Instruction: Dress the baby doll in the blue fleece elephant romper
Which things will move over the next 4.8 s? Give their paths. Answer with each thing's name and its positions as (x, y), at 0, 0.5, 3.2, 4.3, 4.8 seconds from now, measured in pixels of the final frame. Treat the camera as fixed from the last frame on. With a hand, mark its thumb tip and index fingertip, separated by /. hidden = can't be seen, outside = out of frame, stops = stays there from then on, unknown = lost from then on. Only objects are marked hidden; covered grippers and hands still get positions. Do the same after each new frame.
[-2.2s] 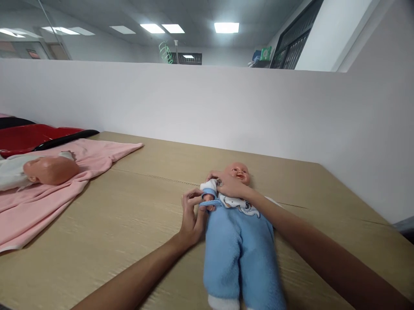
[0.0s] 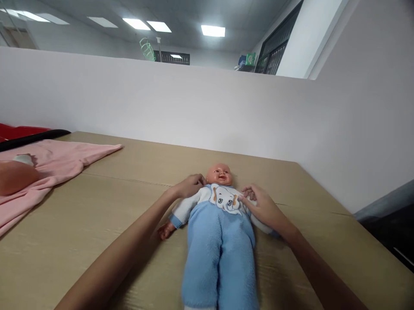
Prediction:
left hand: (206, 185)/(207, 186) (245, 204)/(246, 200) (234, 193)/(236, 186) (239, 196)/(238, 191) (256, 218)/(248, 214)

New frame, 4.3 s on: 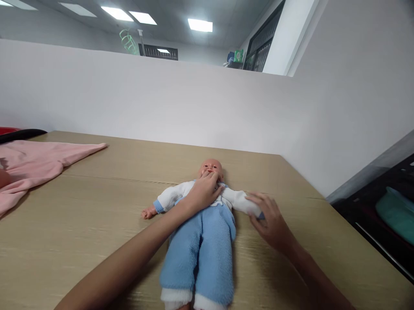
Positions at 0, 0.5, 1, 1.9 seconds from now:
left hand: (223, 187)/(223, 183) (238, 206)/(232, 203) (233, 205)/(232, 201) (237, 203)/(238, 192)
right hand: (250, 214)/(247, 199) (236, 217)/(237, 220) (238, 213)/(238, 211) (251, 214)/(261, 190)

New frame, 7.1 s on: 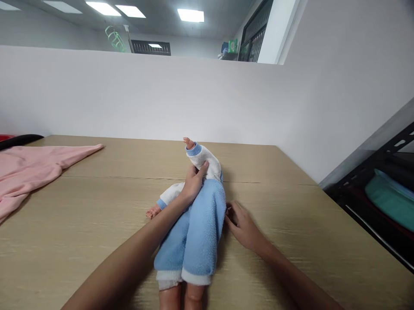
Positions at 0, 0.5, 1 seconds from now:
baby doll in blue elephant romper: (202, 205) (212, 211) (211, 211)
left hand: (208, 162)/(208, 162) (235, 187)/(236, 174) (190, 183)/(186, 192)

